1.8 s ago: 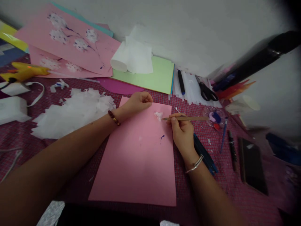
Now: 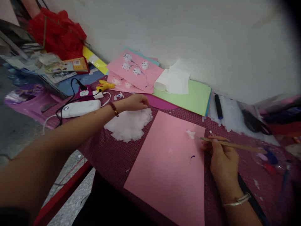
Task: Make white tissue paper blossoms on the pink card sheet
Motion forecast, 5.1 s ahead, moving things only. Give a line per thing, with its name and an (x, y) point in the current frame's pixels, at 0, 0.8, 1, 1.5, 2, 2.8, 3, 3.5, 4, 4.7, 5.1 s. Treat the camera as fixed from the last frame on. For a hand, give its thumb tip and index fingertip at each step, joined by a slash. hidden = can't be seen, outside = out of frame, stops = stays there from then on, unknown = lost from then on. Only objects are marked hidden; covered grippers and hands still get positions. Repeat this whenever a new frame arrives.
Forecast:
long wooden craft stick: (230, 145) (229, 143) (232, 146) (221, 143) (220, 141) (217, 139) (219, 140) (226, 133) (215, 128) (209, 129) (205, 131)
small white tissue piece: hidden (161, 109) hidden hidden hidden (182, 125) (183, 128) (185, 126) (187, 130) stops
left hand: (145, 108)/(147, 108) (162, 107)/(160, 110) (180, 112)/(179, 115) (174, 119)/(178, 121) (175, 120)/(175, 124) (177, 124)/(180, 124) (176, 126)/(177, 129) (178, 126)/(182, 125) (181, 131)/(188, 129) (179, 131)/(188, 131) (179, 124)/(182, 123)
right hand: (212, 139)/(209, 139) (214, 138)/(209, 139) (215, 138)/(210, 138) (205, 138)/(200, 138) (205, 137)/(200, 137) (204, 135)/(200, 135) (204, 136)/(201, 135) (210, 129)/(206, 129) (201, 127)/(196, 129) (196, 129)/(192, 131) (194, 130)/(190, 132)

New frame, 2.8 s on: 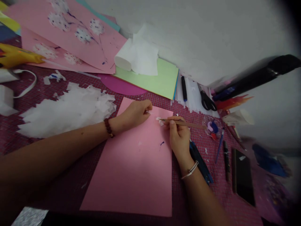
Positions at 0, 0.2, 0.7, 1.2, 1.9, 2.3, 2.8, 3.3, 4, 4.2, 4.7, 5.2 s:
long wooden craft stick: (182, 123) (184, 124) (190, 117) (180, 113) (176, 114) (172, 117) (183, 114) (181, 115) (189, 114) (188, 114) (180, 117) (179, 116)
small white tissue piece: (151, 113) (152, 116) (154, 113) (156, 117) (155, 119) (155, 120) hidden hidden hidden hidden hidden hidden
small white tissue piece: hidden hidden hidden hidden hidden hidden hidden hidden hidden (113, 93) (133, 105) (152, 115)
left hand: (145, 113)/(149, 112) (145, 115)/(146, 118) (147, 115)/(151, 113) (150, 119)/(157, 116) (149, 119)/(157, 118) (148, 112)/(151, 110) (148, 110)/(150, 109) (127, 84)/(130, 82) (110, 100)/(109, 99) (111, 93)/(108, 97) (143, 107)/(138, 111) (149, 115)/(147, 120)
right hand: (172, 121)/(168, 121) (172, 121)/(168, 121) (177, 114)/(173, 114) (169, 113)/(164, 116) (164, 116)/(160, 118) (162, 118)/(159, 119) (171, 115)/(167, 117) (170, 115)/(168, 116) (180, 112)/(176, 114) (180, 111)/(176, 114) (170, 116)/(166, 118) (171, 115)/(166, 117)

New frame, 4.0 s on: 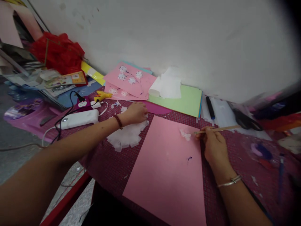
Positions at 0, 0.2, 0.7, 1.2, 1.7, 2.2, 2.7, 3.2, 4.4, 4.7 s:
long wooden craft stick: (217, 130) (216, 130) (206, 131) (206, 131) (209, 130) (205, 129) (202, 129) (202, 129) (202, 129) (199, 129)
small white tissue piece: hidden (148, 112) (162, 120) (178, 130) (182, 133) hidden hidden hidden hidden hidden
left hand: (145, 116)/(144, 116) (147, 112)/(145, 115) (170, 122)/(166, 126) (175, 129)/(173, 134) (178, 131)/(187, 126) (181, 133)/(190, 128) (177, 133)/(188, 129) (175, 134)/(185, 130) (179, 132)/(176, 135) (179, 133)/(176, 136)
right hand: (207, 128)/(203, 130) (206, 127)/(203, 130) (196, 130)/(192, 132) (197, 130)/(193, 132) (199, 129)/(194, 131) (194, 129)/(190, 131) (192, 130)/(188, 132) stops

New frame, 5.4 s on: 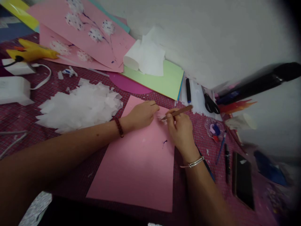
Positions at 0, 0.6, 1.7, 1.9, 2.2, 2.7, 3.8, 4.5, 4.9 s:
long wooden craft stick: (177, 113) (188, 114) (191, 113) (202, 113) (189, 123) (187, 122) (184, 122) (196, 124) (184, 126)
small white tissue piece: hidden hidden (133, 90) (142, 100) (166, 114) (156, 111) (155, 110) (165, 119) (163, 121)
left hand: (152, 113)/(156, 113) (146, 86)/(143, 89) (133, 96)/(140, 88) (142, 103)/(143, 100) (165, 110)/(165, 111) (155, 111)/(157, 108) (152, 109)/(157, 105) (161, 119)/(162, 120) (162, 120)/(163, 121)
right hand: (169, 115)/(165, 116) (180, 112)/(179, 112) (182, 111)/(181, 112) (193, 111)/(191, 111) (182, 121)/(178, 121) (177, 118)/(173, 119) (174, 120)/(170, 119) (187, 121)/(183, 120) (177, 122)/(172, 123)

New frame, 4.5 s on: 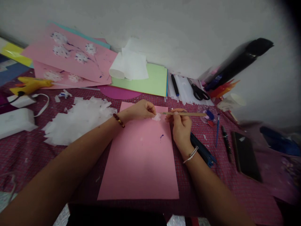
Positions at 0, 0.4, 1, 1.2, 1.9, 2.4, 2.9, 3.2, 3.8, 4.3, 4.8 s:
long wooden craft stick: (183, 114) (174, 118) (172, 117) (172, 117) (180, 115) (181, 116) (181, 115) (178, 116) stops
small white tissue piece: hidden hidden hidden hidden hidden (120, 97) (136, 102) (143, 105) (148, 114) stops
left hand: (153, 117)/(155, 118) (155, 118)/(156, 118) (152, 107)/(154, 107) (151, 105)/(153, 105) (113, 104)/(109, 103) (122, 92)/(117, 95) (129, 99)/(133, 96) (143, 106)/(141, 108) (147, 114)/(147, 116) (146, 116)/(146, 117) (144, 116)/(145, 117)
right hand: (175, 113)/(172, 113) (167, 116)/(163, 118) (164, 117)/(160, 119) (164, 116)/(161, 119) (170, 115)/(168, 115) (171, 114)/(169, 116) (173, 114)/(170, 115) (167, 115)/(164, 117) (169, 116)/(165, 118) (169, 114)/(165, 115) (171, 114)/(167, 117)

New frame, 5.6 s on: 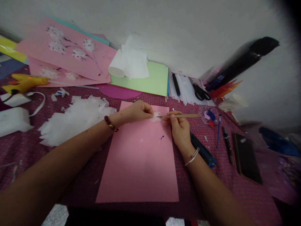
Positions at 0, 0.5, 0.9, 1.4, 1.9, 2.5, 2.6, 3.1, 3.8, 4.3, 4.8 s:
long wooden craft stick: (179, 116) (187, 119) (179, 117) (171, 117) (184, 117) (179, 119) (179, 119) (177, 119) (178, 119) (177, 119) (184, 120)
small white tissue piece: hidden hidden hidden hidden (146, 112) (145, 109) (145, 108) (148, 111) (149, 110) (151, 115) (156, 116)
left hand: (150, 117)/(151, 120) (153, 115)/(154, 120) (154, 115)/(156, 117) (147, 109)/(150, 109) (141, 111)/(146, 108) (141, 111)/(143, 111) (143, 110)/(143, 110) (143, 113)/(151, 103) (144, 112)/(146, 113) (147, 115)/(149, 114) (154, 117)/(155, 116)
right hand: (172, 114)/(168, 115) (178, 116)/(173, 118) (171, 116)/(166, 118) (168, 116)/(164, 120) (175, 115)/(171, 117) (170, 118)/(166, 119) (170, 117)/(166, 119) (168, 118)/(163, 120) (169, 118)/(165, 120) (170, 117)/(164, 118) (175, 117)/(170, 117)

